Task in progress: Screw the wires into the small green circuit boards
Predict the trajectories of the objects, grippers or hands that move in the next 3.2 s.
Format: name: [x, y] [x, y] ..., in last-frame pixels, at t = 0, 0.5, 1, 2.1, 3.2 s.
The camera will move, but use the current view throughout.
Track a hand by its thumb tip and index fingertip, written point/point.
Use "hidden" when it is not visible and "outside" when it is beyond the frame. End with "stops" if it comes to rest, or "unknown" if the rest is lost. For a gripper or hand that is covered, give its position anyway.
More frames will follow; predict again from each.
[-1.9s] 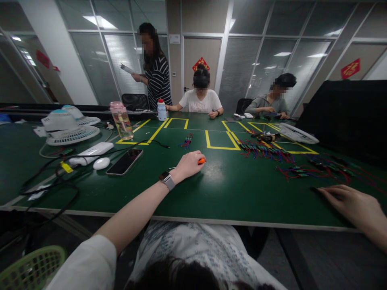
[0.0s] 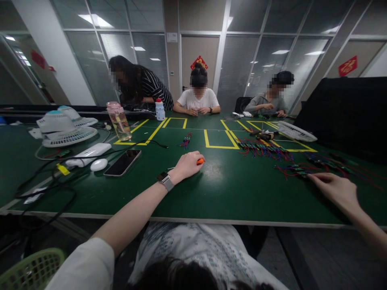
orange-handled screwdriver: [200, 161] [200, 162] [200, 161] [201, 162] [214, 162]
left hand: [202, 163]/[204, 164] [202, 164]/[204, 164] [202, 163]/[204, 163] [202, 165]/[204, 164] [221, 171]/[221, 167]
right hand: [308, 176]/[311, 179] [309, 176]/[311, 179] [308, 176]/[311, 177] [300, 172]/[303, 171] [203, 170]/[197, 166]

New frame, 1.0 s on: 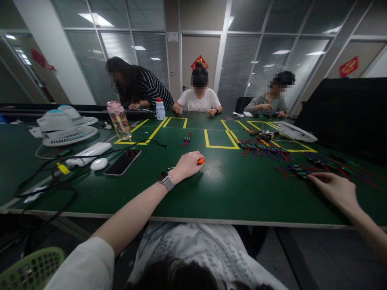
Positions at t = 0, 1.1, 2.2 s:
orange-handled screwdriver: [200, 161] [201, 162] [214, 162]
left hand: [202, 163]/[204, 163] [202, 165]/[204, 164] [221, 171]/[220, 167]
right hand: [308, 176]/[311, 178] [300, 173]/[303, 172] [203, 170]/[197, 166]

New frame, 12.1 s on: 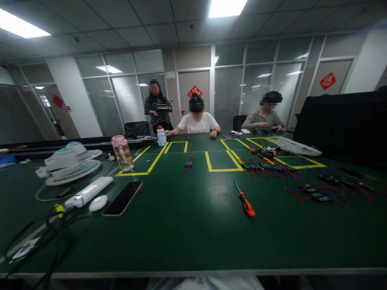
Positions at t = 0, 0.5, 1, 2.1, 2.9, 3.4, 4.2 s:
orange-handled screwdriver: [246, 203] [246, 203] [246, 203] [223, 179] [224, 178] [224, 175] [227, 164]
small green circuit board with wires: [189, 164] [189, 164] [189, 164] hidden [191, 165] [207, 181] [211, 193]

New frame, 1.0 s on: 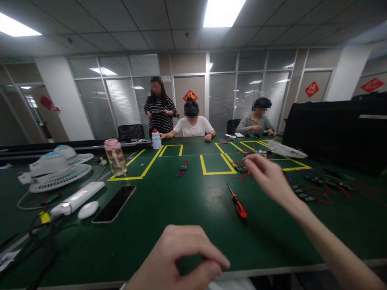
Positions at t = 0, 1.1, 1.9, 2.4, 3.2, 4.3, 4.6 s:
orange-handled screwdriver: [238, 205] [218, 183] [219, 182] [219, 179] [221, 168] [218, 173] [217, 173]
small green circuit board with wires: [184, 168] hidden [186, 169] [201, 186] [206, 197] [208, 201] [208, 201]
right hand: [244, 166]/[243, 165] [214, 184]/[212, 182] [216, 184]/[211, 182] [216, 182]/[217, 176] [218, 162]/[222, 165] [215, 170]/[219, 161] [214, 170]/[218, 161]

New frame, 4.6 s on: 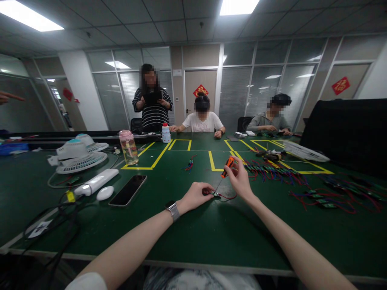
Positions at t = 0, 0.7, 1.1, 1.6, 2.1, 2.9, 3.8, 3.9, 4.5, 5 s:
orange-handled screwdriver: [227, 169] [217, 169] [217, 168] [218, 169] [220, 170] [222, 170] [222, 170] [223, 171] [219, 172] [210, 175]
left hand: [214, 197]/[215, 193] [216, 197]/[215, 195] [216, 197]/[215, 196] [216, 197]/[215, 196] [215, 197]/[215, 196] [215, 197]/[215, 196] [215, 197]/[215, 195] [215, 197]/[215, 195] [212, 174]/[212, 167] [211, 164]/[219, 159]
right hand: [225, 166]/[229, 158] [213, 170]/[216, 159] [214, 171]/[216, 160] [216, 170]/[214, 161] [222, 163]/[217, 157] [226, 162]/[222, 158] [227, 161]/[223, 159] [227, 162]/[224, 160] [224, 163]/[216, 165] [210, 169]/[208, 179]

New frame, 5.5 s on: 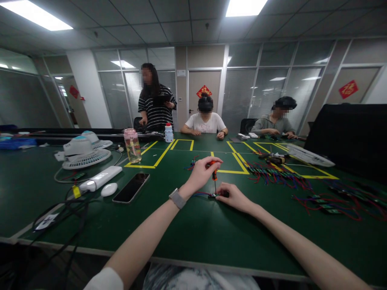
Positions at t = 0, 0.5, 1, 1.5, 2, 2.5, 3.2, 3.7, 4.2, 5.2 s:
left hand: [219, 163]/[223, 163] [215, 166]/[217, 162] [213, 165]/[215, 159] [216, 169]/[220, 162] [218, 169]/[220, 163] [217, 169]/[219, 164] [216, 167]/[219, 162] [212, 165]/[216, 159] stops

